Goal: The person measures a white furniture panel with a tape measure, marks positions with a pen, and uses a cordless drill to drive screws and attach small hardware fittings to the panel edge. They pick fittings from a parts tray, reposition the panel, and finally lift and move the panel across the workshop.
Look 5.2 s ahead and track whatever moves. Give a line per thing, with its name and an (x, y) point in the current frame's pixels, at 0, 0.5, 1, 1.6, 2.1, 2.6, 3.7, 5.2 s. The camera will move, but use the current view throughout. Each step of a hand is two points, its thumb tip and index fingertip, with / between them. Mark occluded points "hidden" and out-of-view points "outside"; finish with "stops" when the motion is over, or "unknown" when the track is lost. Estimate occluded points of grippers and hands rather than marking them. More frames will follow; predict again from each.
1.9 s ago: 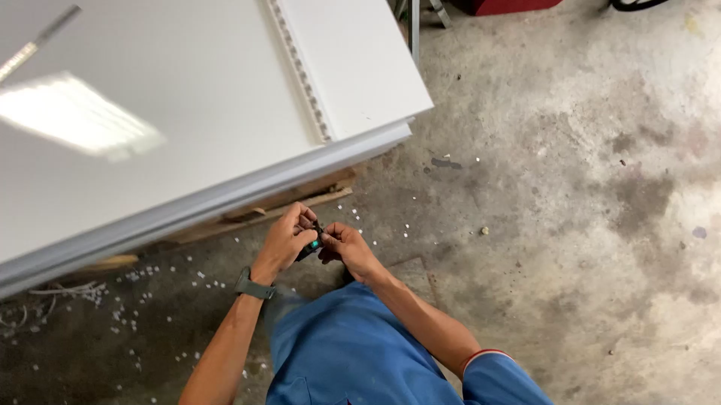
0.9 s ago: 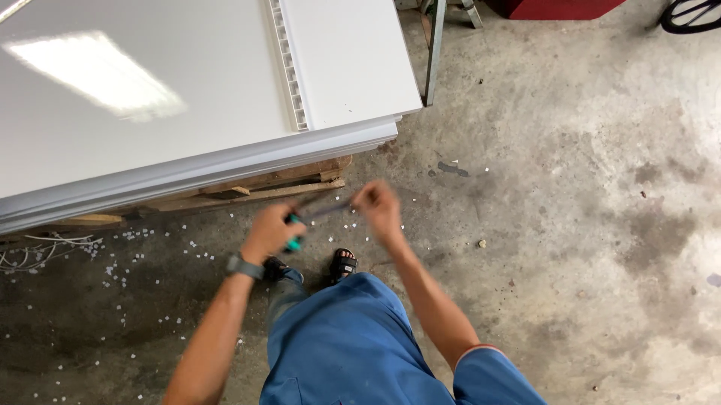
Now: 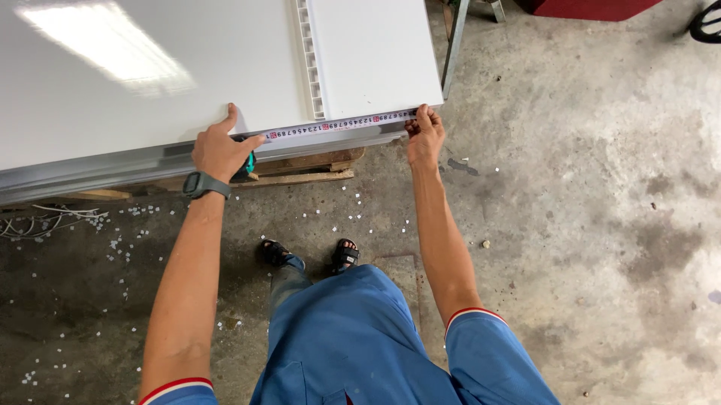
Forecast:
black and teal tape measure: (244, 160) (246, 165) (246, 168) (249, 166) (245, 167) (199, 245) outside outside
white and blue pen: hidden hidden hidden hidden hidden (254, 207) outside outside
left hand: (264, 142)/(232, 108) (263, 143)/(228, 111) (266, 141)/(227, 111) (268, 141)/(232, 110) (268, 141)/(232, 109) (244, 216)/(242, 217) outside outside
right hand: (423, 106)/(422, 109) (422, 111)/(422, 106) (423, 110)/(425, 107) (425, 111)/(427, 107) (423, 109)/(425, 105) (276, 199)/(271, 194) outside outside

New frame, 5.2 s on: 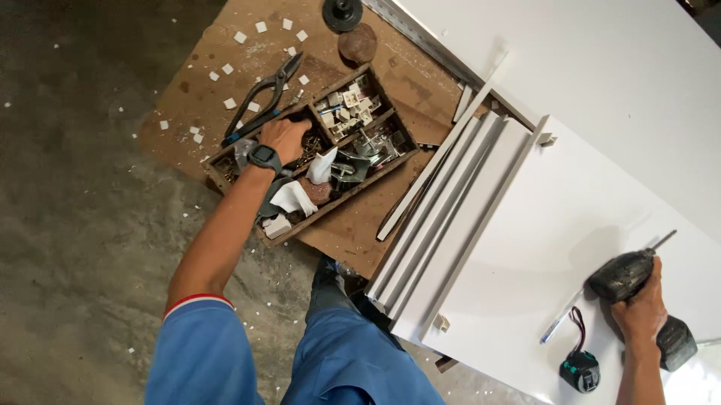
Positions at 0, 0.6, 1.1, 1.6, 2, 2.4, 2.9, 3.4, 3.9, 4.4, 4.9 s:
black cordless drill: (640, 301) (632, 302) (649, 299) (666, 297) (663, 295) (665, 296) (659, 303) (592, 262) (421, 237) (426, 311) (425, 313)
left hand: (292, 144)/(306, 127) (262, 144)/(258, 137) (270, 120)/(269, 113) (281, 114)/(272, 119) (307, 135)/(312, 128) (319, 137)/(316, 135) (321, 134)/(318, 137) (324, 134)/(315, 138) (316, 135)/(314, 140) (311, 133)/(311, 135) (321, 141)/(319, 140)

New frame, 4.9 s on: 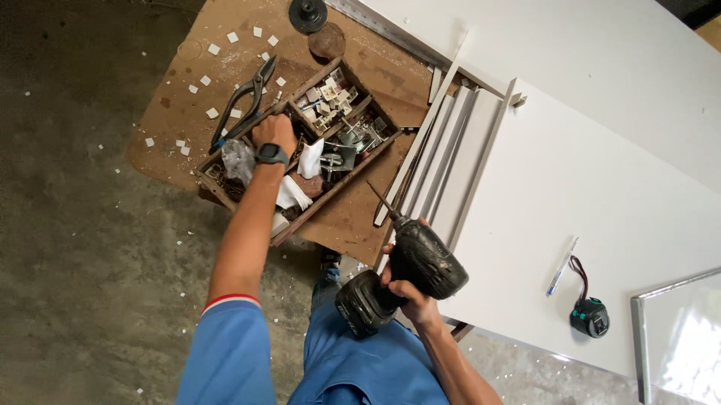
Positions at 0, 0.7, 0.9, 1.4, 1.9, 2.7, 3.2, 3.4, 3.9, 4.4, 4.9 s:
black cordless drill: (408, 273) (398, 270) (396, 269) (394, 270) (393, 275) (509, 350) outside outside outside outside outside
small metal screw: hidden hidden hidden hidden hidden (435, 181) (638, 313) (689, 362) outside outside outside
left hand: (285, 134)/(283, 134) (267, 122)/(269, 120) (271, 117)/(277, 111) (278, 133)/(280, 129) (275, 136)/(270, 132) (435, 170)/(437, 181) (650, 306)/(646, 316) (704, 357)/(695, 368) outside outside (701, 388)/outside
right hand: (394, 286)/(391, 248) (383, 284)/(407, 217) (381, 282)/(404, 217) (376, 284)/(383, 241) (375, 289)/(381, 239) (484, 333)/(505, 264) outside/(646, 385) outside outside outside outside

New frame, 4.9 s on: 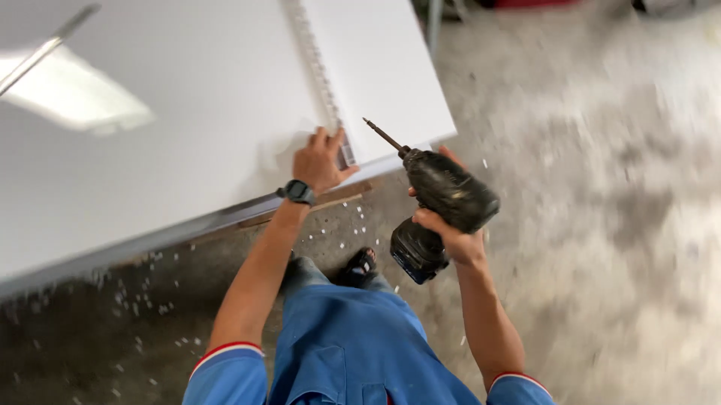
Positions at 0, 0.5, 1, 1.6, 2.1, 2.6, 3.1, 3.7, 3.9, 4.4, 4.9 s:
black cordless drill: (442, 209) (208, 118) (116, 129) (138, 121) (72, 112) stops
small metal screw: (366, 120) (123, 33) (33, 73) (72, 49) outside stops
left hand: (355, 169)/(335, 128) (304, 192)/(275, 166) (175, 390)/(178, 382) outside outside outside outside outside outside outside unknown
right hand: (412, 213)/(441, 150) (215, 126)/(133, 81) (149, 139)/(55, 111) (194, 129)/(120, 83) outside outside outside outside outside outside outside

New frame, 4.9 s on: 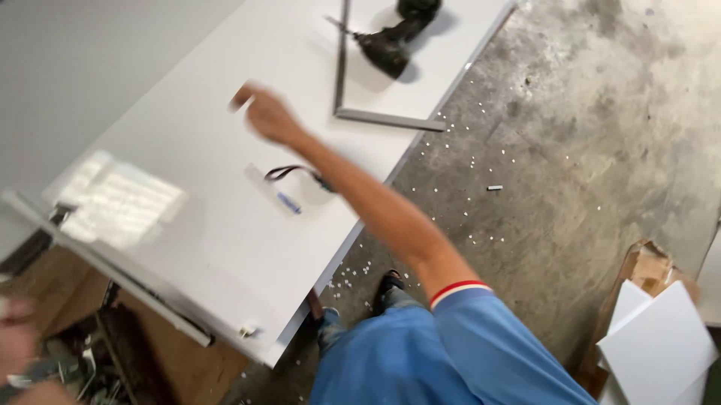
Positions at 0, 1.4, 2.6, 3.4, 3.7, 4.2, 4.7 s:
small white plastic fitting: hidden (473, 7) outside outside outside outside hidden
right hand: (253, 105)/(238, 103) (475, 8)/outside outside outside outside outside outside

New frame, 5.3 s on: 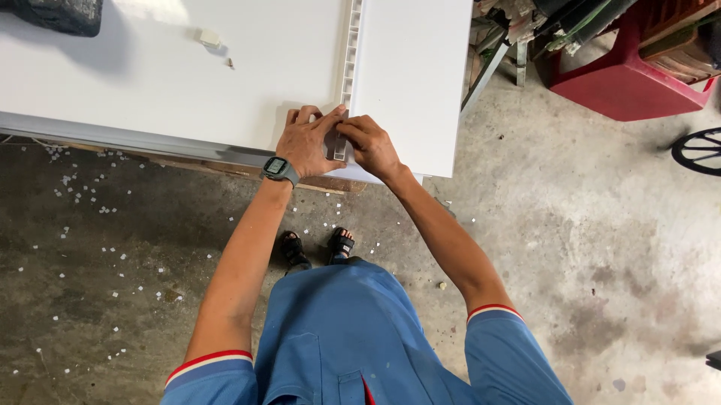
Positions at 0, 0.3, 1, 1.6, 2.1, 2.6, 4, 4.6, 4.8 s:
black cordless drill: (47, 11) (47, 11) (47, 11) (47, 11) outside outside (416, 166) (411, 160) (410, 158)
left hand: (344, 172)/(343, 110) (342, 172)/(343, 126) (344, 171)/(344, 124) (354, 149)/(352, 114) (354, 160)/(353, 115) (358, 163)/(356, 113) (343, 165)/(344, 118) stops
right hand: (346, 138)/(339, 126) (345, 148)/(338, 138) (349, 143)/(341, 129) (125, 83)/(109, 37) (58, 1)/outside outside (381, 166)/(384, 150) stops

